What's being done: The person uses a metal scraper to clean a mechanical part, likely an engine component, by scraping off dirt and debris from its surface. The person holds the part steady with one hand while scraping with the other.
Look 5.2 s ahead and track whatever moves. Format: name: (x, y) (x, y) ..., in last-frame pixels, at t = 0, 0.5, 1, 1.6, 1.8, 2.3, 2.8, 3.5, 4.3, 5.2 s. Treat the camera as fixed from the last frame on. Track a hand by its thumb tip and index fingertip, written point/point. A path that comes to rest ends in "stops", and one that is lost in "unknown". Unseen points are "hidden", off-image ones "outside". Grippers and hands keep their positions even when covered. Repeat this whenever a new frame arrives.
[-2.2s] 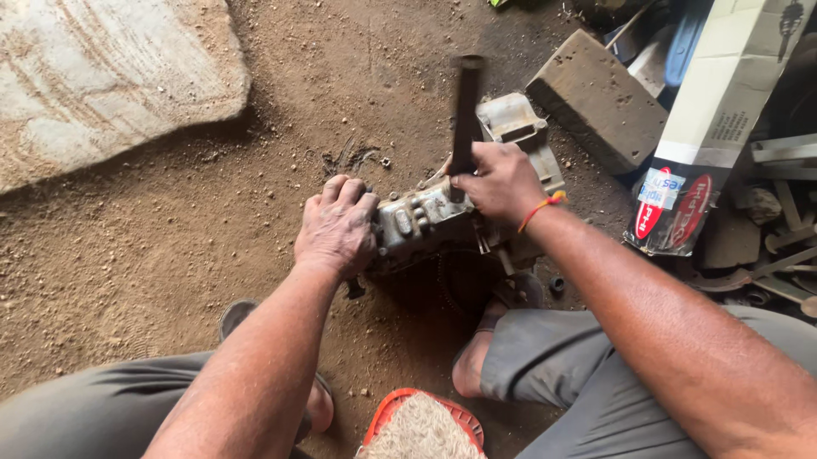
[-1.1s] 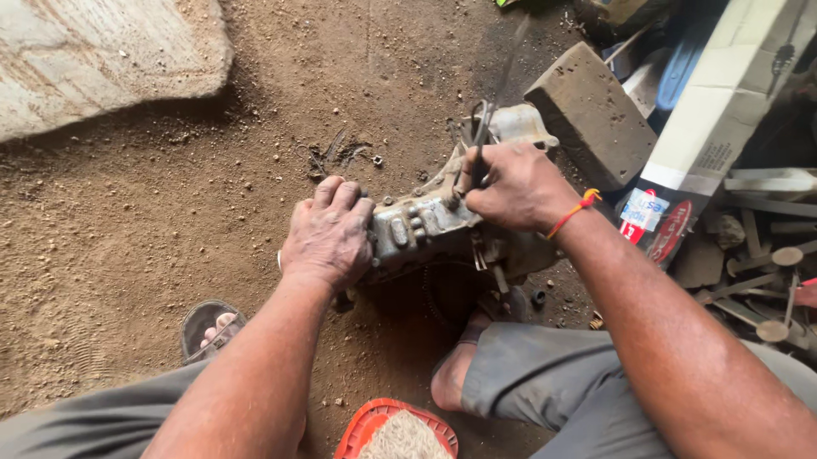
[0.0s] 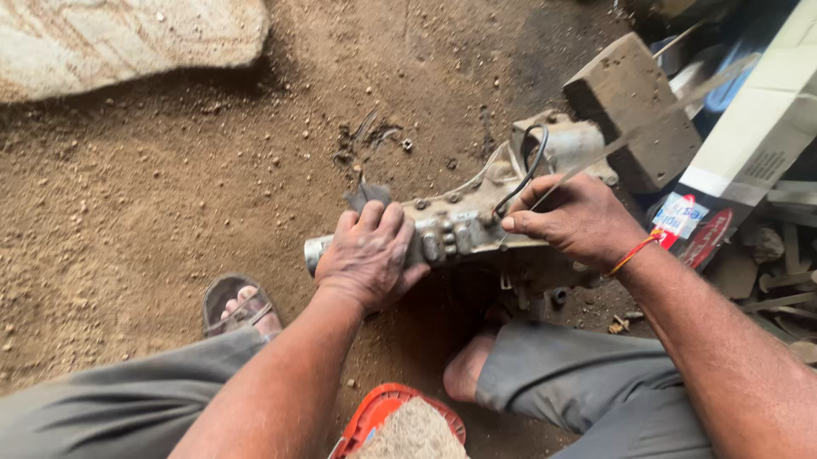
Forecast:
long flat metal scraper blade: (625, 138) (586, 120) (526, 198) (593, 141) (534, 202) (614, 183) (610, 223) (606, 236) (613, 221) (611, 219)
right hand: (511, 227)/(517, 220) (491, 218)/(505, 213) (480, 223)/(490, 218) (488, 209)/(488, 221) (487, 226)/(493, 226) (499, 233)/(490, 222) (496, 231)/(489, 223) (492, 229)/(485, 219) (498, 217)/(491, 207) (494, 226)/(487, 218)

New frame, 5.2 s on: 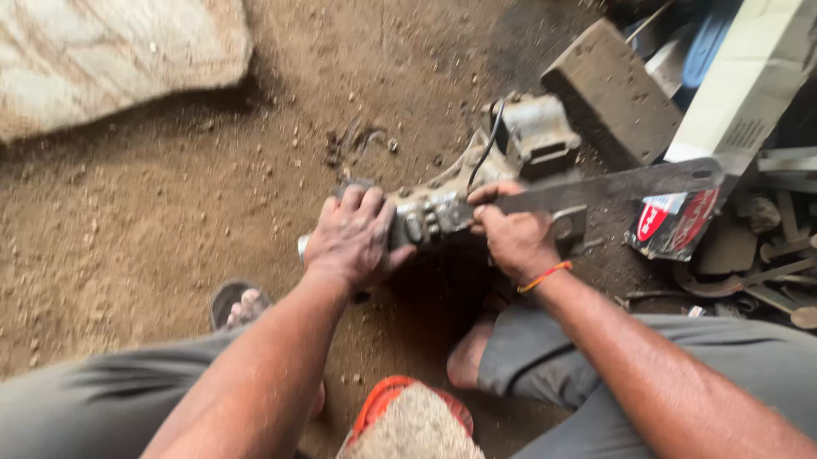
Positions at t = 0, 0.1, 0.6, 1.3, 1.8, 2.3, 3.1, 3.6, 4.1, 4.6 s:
long flat metal scraper blade: (591, 190) (603, 195) (594, 228) (554, 255) (605, 203) (609, 131) (562, 106) (541, 160) (558, 143) (573, 136)
right hand: (482, 209)/(475, 202) (483, 211)/(477, 204) (481, 217)/(473, 212) (485, 223)/(472, 217) (489, 215)/(485, 204) (509, 202)/(499, 183) (515, 198)/(503, 189) (505, 208)/(494, 204) (516, 199)/(506, 188) (502, 197)/(497, 186)

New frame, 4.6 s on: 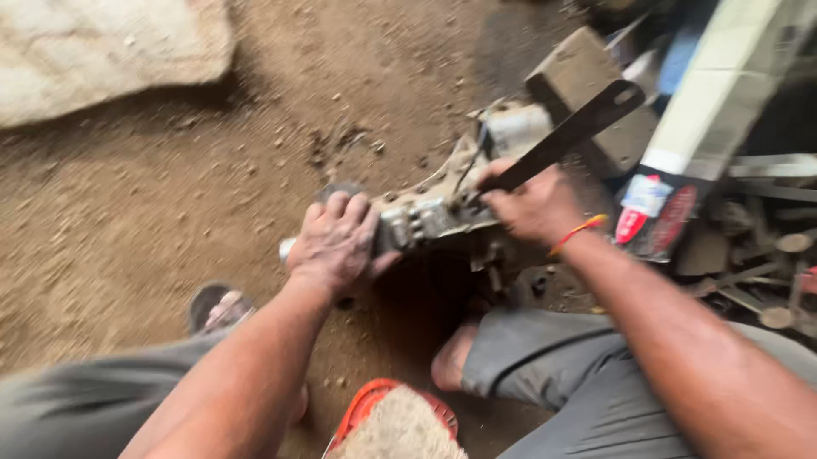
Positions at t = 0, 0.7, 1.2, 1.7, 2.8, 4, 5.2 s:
long flat metal scraper blade: (559, 140) (566, 128) (554, 137) (557, 144) (545, 141) (566, 128) (493, 150)
right hand: (489, 200)/(484, 189) (490, 206)/(477, 199) (481, 211)/(470, 202) (480, 208)/(469, 199) (474, 220)/(463, 212) (478, 203)/(467, 197) (440, 207)/(438, 199)

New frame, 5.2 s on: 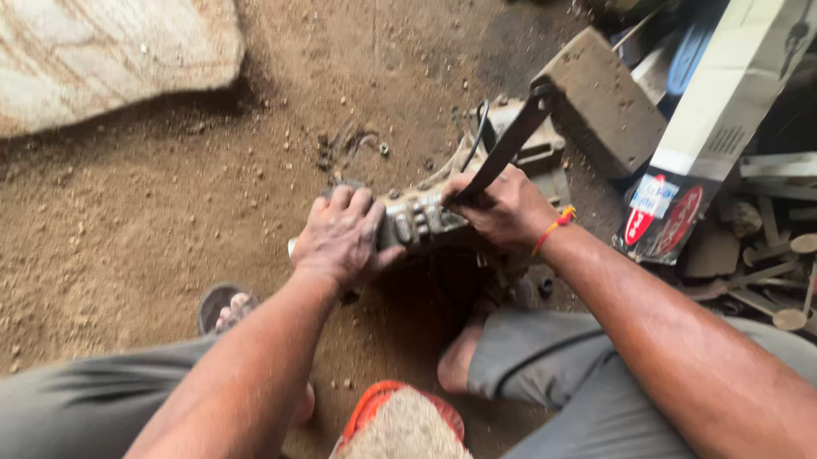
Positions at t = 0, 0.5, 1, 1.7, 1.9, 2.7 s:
long flat metal scraper blade: (504, 147) (487, 132) (787, 89) outside outside outside
grey metal engine casing: (442, 212) (450, 213) (460, 221) (504, 225) stops
small dark rag: hidden hidden hidden (433, 166) (460, 173) (469, 208)
left hand: (403, 254)/(383, 207) (409, 253)/(388, 207) (391, 229)/(389, 204) (419, 141)/(416, 144) (453, 169)/(440, 169) (462, 258)/(487, 209)
right hand: (452, 204)/(450, 195) (456, 212)/(450, 198) (602, 134)/(606, 121) (766, 120)/(796, 118) (783, 140)/(815, 133) (766, 150)/(795, 136)

